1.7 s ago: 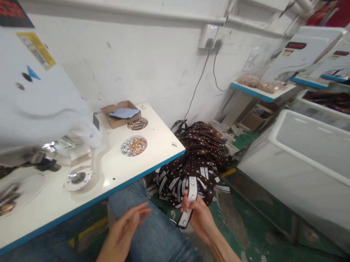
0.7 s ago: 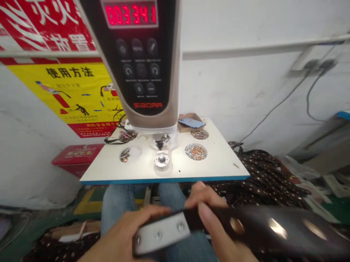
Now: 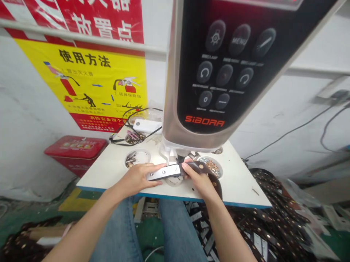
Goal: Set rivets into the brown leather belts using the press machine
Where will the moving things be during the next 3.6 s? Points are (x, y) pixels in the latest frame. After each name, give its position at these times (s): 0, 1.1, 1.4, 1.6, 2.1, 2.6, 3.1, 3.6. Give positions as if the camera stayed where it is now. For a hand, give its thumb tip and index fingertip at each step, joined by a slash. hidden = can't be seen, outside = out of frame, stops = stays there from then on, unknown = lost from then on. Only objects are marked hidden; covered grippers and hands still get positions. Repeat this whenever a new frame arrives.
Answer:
brown studded leather belt: (197, 169) (201, 170) (206, 178) (201, 174) (198, 169) (201, 184) (200, 171) (204, 176)
left hand: (161, 182)/(165, 165) (160, 179)/(163, 160) (165, 192)/(167, 168) (163, 186)/(164, 164) (161, 176)/(163, 162) (161, 184)/(164, 172) (160, 170)/(161, 162) (166, 171)/(165, 163)
right hand: (184, 164)/(184, 166) (185, 165)/(186, 167) (187, 173)/(188, 173) (190, 170)/(191, 171) (188, 165)/(188, 166) (189, 178)/(191, 178) (187, 166)/(188, 166) (195, 173)/(196, 173)

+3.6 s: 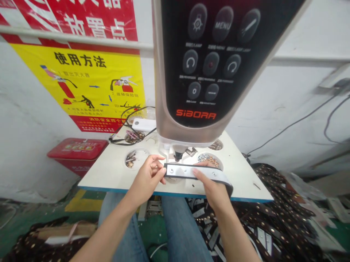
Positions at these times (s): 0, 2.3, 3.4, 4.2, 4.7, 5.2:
brown studded leather belt: hidden hidden outside (211, 196) (199, 167) (204, 180)

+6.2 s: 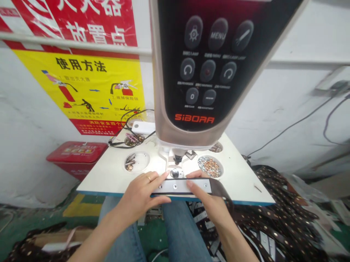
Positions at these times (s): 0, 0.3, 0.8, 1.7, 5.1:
brown studded leather belt: (202, 186) (198, 168) (202, 173) (196, 169) hidden
left hand: (169, 196)/(171, 169) (167, 173)/(169, 157) (168, 181)/(171, 162) (165, 170)/(165, 163) unknown
right hand: (186, 179)/(186, 179) (186, 166)/(186, 164) (191, 168)/(191, 169) (197, 165)/(200, 165) (262, 220)/(253, 214)

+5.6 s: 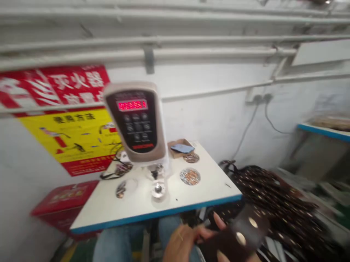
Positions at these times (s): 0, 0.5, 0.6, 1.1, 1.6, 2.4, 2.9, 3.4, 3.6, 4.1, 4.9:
brown studded leather belt: (238, 237) (192, 213) (185, 198) (175, 179) (177, 179) (179, 193) (179, 181) (175, 184) (176, 181) (176, 191) (177, 182)
left hand: (204, 257)/(201, 224) (162, 247)/(158, 216) (157, 228)/(154, 205) (148, 199)/(147, 182) (151, 197)/(151, 181) (155, 205)/(152, 185) (152, 196)/(151, 179) (153, 201)/(152, 181) (153, 193)/(154, 178) (154, 204)/(156, 185) (147, 186)/(150, 183)
right hand: (212, 243)/(205, 217) (178, 208)/(177, 203) (174, 198)/(174, 196) (163, 178)/(164, 179) (166, 178)/(168, 178) (164, 191)/(166, 190) (163, 181)/(165, 180) (164, 184)/(167, 184) (164, 180)/(166, 179) (162, 188)/(166, 188) (165, 180)/(168, 181)

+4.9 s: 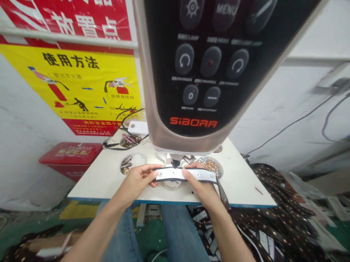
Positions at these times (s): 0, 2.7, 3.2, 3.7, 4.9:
brown studded leather belt: hidden hidden (233, 211) outside (198, 168)
right hand: (184, 169)/(186, 170) (232, 214)/(231, 215) (234, 197)/(231, 198) outside (181, 162)/(181, 166)

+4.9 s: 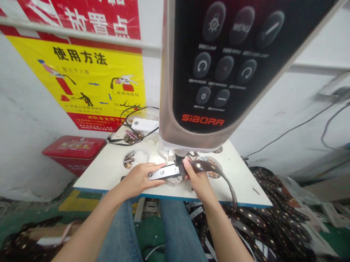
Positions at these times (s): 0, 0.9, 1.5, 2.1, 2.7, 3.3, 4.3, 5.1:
brown studded leather belt: (200, 166) (199, 170) (198, 172) (201, 177) (197, 171) (205, 173) (198, 207) hidden
left hand: (163, 180)/(166, 163) (159, 179)/(161, 160) (165, 182)/(165, 160) (170, 184)/(170, 162) (160, 167)/(162, 162) (170, 167)/(172, 162) (152, 173)/(163, 178) unknown
right hand: (183, 160)/(183, 164) (183, 166)/(183, 166) (187, 170)/(189, 169) (185, 172)/(187, 169) (184, 167)/(186, 165) (194, 170)/(196, 169) (182, 206)/(183, 200) unknown

